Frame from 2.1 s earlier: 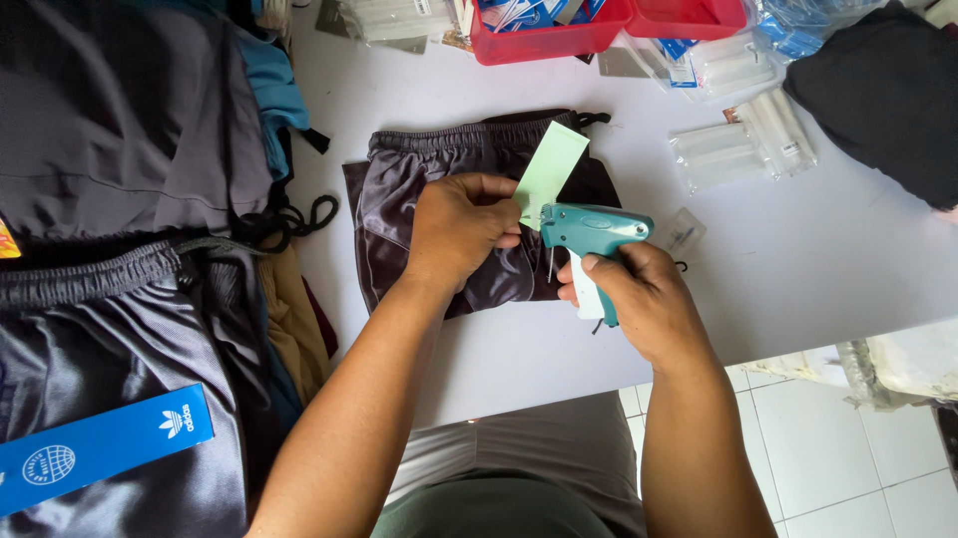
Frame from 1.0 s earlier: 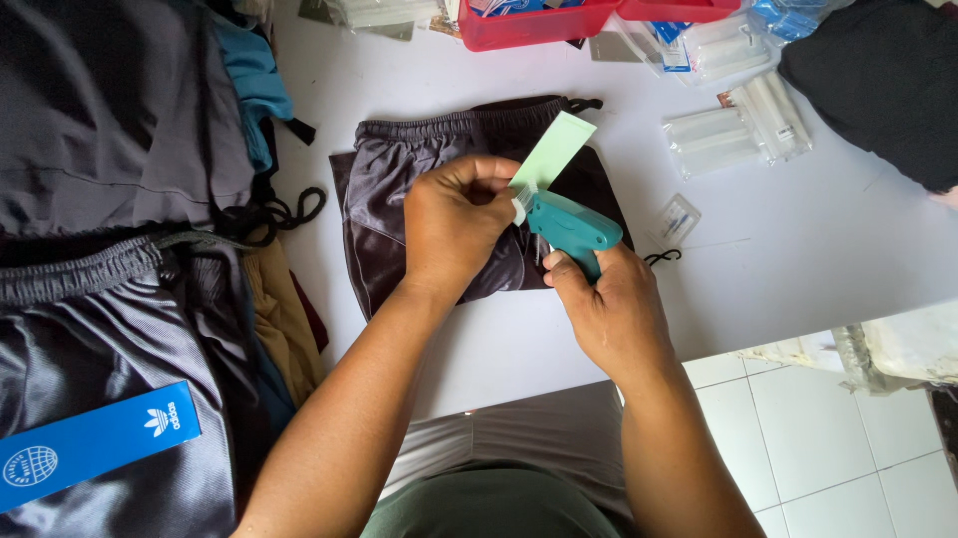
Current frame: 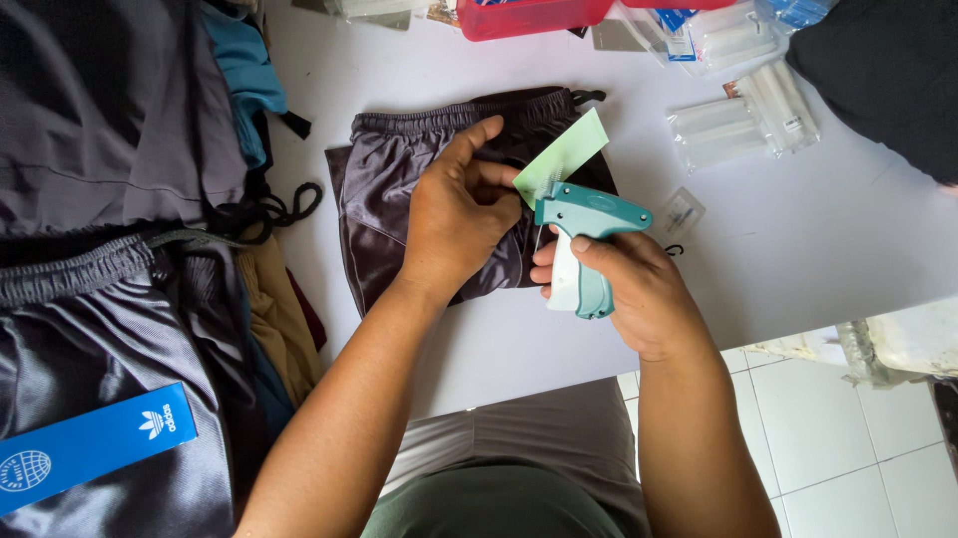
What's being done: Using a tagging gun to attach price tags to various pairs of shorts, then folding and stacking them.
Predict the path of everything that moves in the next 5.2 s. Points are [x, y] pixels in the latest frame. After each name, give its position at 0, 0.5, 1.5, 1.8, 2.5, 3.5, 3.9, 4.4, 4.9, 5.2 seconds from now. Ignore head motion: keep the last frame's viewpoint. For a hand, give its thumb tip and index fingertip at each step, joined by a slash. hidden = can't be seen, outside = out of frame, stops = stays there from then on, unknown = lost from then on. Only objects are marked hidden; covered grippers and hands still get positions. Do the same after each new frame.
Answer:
teal tagging gun: [590, 227] [592, 228] [591, 228] [591, 227] [577, 219] [585, 220] [581, 218] [581, 216] stops
light green paper tag: [561, 157] [551, 167] [554, 166] [558, 164] [563, 147] [563, 146] [560, 145] [559, 144] [553, 142] [553, 137]
left hand: [511, 211]/[502, 133] [506, 212]/[472, 138] [508, 202]/[466, 127] [514, 202]/[464, 117] [520, 200]/[454, 112] [518, 209]/[451, 113] [512, 212]/[467, 117] [511, 206]/[481, 131] [508, 207]/[452, 124] [514, 206]/[452, 126]
right hand: [571, 254]/[550, 244] [582, 255]/[557, 243] [576, 255]/[555, 246] [577, 252]/[554, 247] [561, 246]/[541, 257] [569, 245]/[551, 245] [562, 247]/[545, 252] stops

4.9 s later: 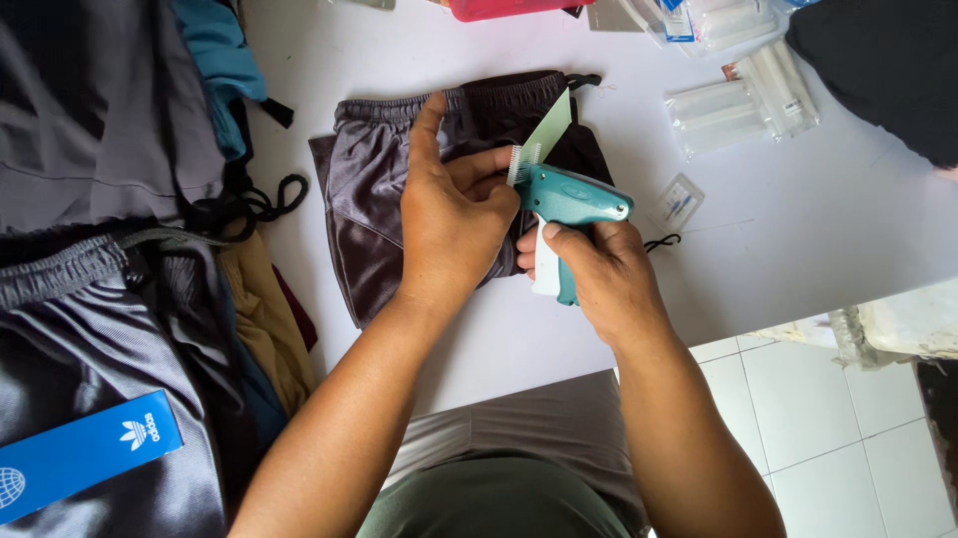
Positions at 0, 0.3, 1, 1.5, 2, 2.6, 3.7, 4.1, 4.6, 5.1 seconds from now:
teal tagging gun: [570, 206] [576, 201] [580, 196] [579, 197] [581, 202] [622, 216] [739, 131] [714, 137] [690, 180] [690, 180]
light green paper tag: [548, 130] [549, 124] [564, 122] [566, 127] [557, 136] [576, 171] [558, 171] [559, 169] [559, 174] [549, 199]
folded dark purple satin shorts: [464, 187] [464, 187] [464, 187] [464, 187] [464, 187] [464, 187] [464, 187] [482, 189] [472, 193] [494, 192]
left hand: [502, 199]/[441, 112] [508, 197]/[442, 114] [511, 205]/[447, 118] [513, 212]/[460, 120] [513, 202]/[439, 108] [503, 210]/[454, 107] [529, 186]/[527, 148] [407, 143]/[371, 91] [394, 206]/[328, 183] [403, 201]/[373, 170]
right hand: [551, 236]/[534, 241] [557, 235]/[539, 243] [556, 229]/[550, 249] [553, 229]/[567, 253] [556, 230]/[545, 231] [601, 238]/[589, 248] [734, 176]/[743, 147] [708, 187]/[748, 143] [564, 165]/[610, 143] [543, 189]/[571, 167]

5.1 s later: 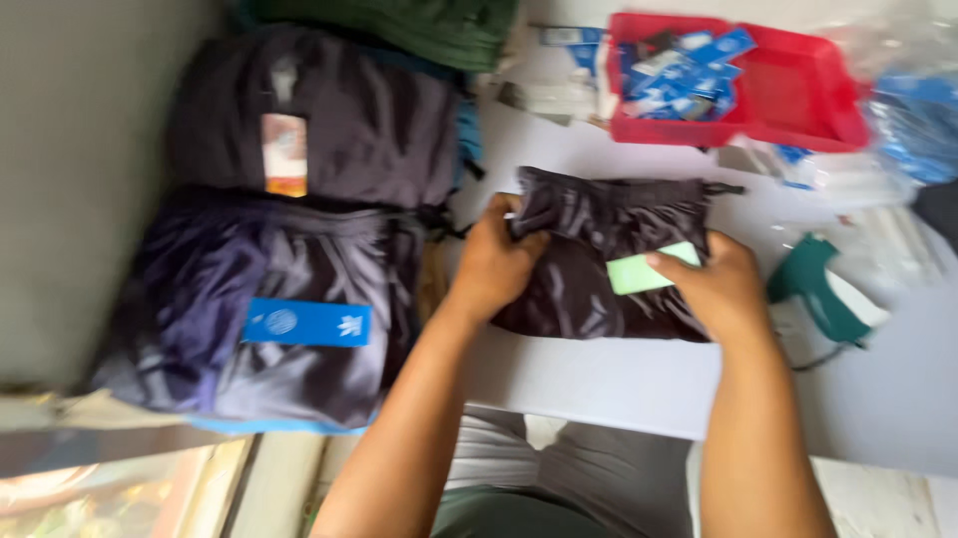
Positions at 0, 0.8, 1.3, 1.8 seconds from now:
light green paper tag: [653, 267] [375, 303] [213, 318] [213, 318]
folded dark purple satin shorts: [609, 257] [308, 310] [240, 323] [261, 305]
left hand: [544, 241]/[529, 218] [189, 260]/[160, 178] [187, 253]/[160, 197] [251, 279]/[202, 221]
right hand: [648, 265]/[676, 257] [412, 300]/[435, 260] [311, 309]/[316, 263] [244, 359]/[253, 270]

